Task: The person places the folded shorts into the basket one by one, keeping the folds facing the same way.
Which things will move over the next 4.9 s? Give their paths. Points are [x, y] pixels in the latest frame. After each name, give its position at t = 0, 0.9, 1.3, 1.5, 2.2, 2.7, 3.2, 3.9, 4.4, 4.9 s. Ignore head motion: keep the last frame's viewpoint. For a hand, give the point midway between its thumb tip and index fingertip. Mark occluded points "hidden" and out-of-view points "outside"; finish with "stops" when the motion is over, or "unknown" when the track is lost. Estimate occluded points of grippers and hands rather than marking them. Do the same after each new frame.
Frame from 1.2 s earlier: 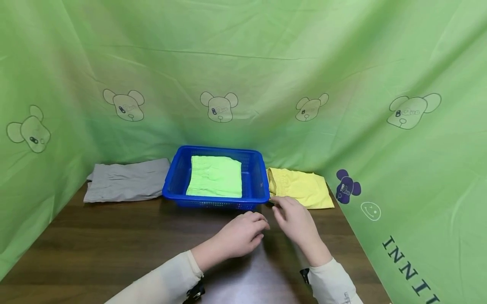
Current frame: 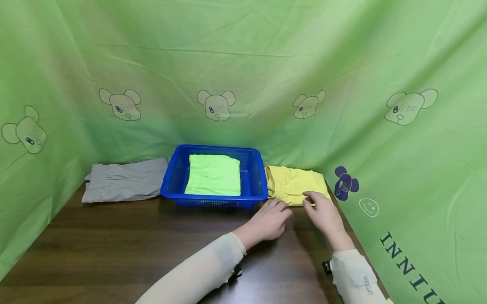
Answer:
folded yellow shorts: [297, 185] [297, 185] [296, 184] [295, 185] [294, 186] [296, 190] [298, 194] [300, 201] [300, 207] [299, 210]
left hand: [293, 221] [292, 210] [286, 202] [283, 199] [283, 200] [281, 200] [282, 208] [286, 214] [289, 224] [289, 228]
right hand: [310, 198] [319, 194] [318, 191] [317, 191] [314, 198] [317, 202] [320, 207] [324, 213] [326, 217] [327, 217]

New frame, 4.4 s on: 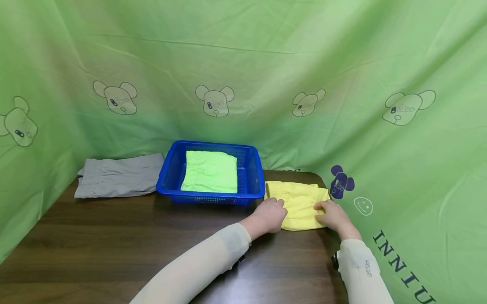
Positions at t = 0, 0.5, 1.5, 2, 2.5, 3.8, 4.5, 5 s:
folded yellow shorts: [298, 205] [297, 208] [294, 217] [292, 221] [288, 226] [271, 231] [262, 232] [254, 232]
left hand: [285, 222] [286, 226] [281, 237] [278, 242] [275, 248] [254, 252] [243, 250] [235, 250]
right hand: [322, 216] [323, 216] [321, 224] [319, 228] [315, 233] [300, 239] [289, 239] [282, 240]

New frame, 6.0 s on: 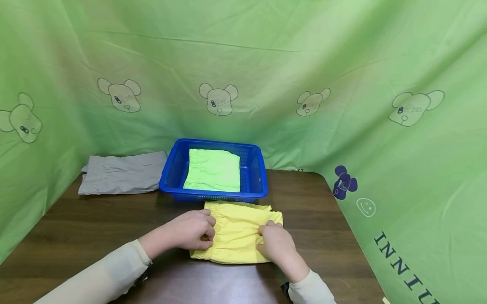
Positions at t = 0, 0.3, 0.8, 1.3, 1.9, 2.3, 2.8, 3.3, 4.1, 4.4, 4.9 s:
folded yellow shorts: [239, 232] [232, 232] [224, 232] [215, 232] stops
left hand: [212, 246] [205, 245] [196, 245] [185, 245] [191, 242] [191, 240] [192, 237] [194, 230] [190, 222] stops
right hand: [264, 244] [259, 244] [251, 245] [243, 246] [243, 244] [246, 241] [255, 236] [262, 236] [264, 239] [263, 238] [260, 237]

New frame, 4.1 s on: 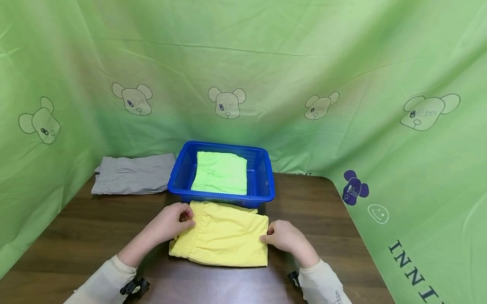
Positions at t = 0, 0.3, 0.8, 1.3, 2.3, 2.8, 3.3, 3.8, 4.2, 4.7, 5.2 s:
right hand: [270, 242] [269, 242] [266, 240] [263, 235] [261, 234] [262, 234] [261, 234] [261, 235] [262, 235] stops

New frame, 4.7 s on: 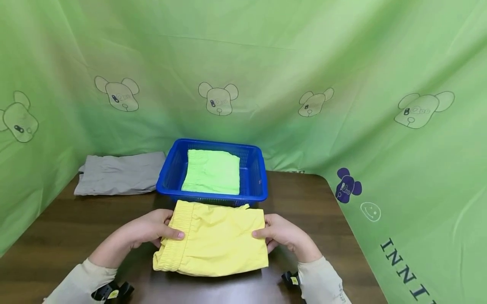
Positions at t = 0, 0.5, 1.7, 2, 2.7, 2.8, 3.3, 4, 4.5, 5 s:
folded yellow shorts: [214, 238] [214, 236] [213, 229] [213, 228] [215, 222] [215, 221] [216, 209] [215, 192] [213, 180] [214, 172]
left hand: [188, 231] [186, 227] [183, 218] [182, 217] [183, 212] [183, 210] [182, 201] [182, 183] [182, 169] [182, 162]
right hand: [257, 235] [257, 233] [259, 226] [261, 225] [261, 216] [262, 215] [263, 203] [260, 187] [257, 176] [255, 170]

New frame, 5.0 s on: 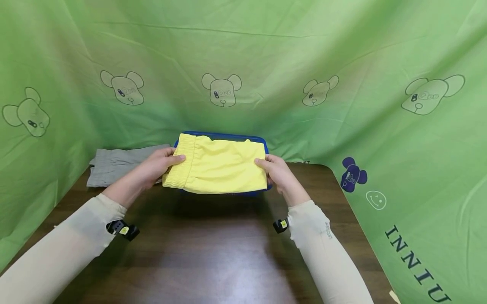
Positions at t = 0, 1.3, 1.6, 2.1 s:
left hand: [188, 155] [191, 144] stops

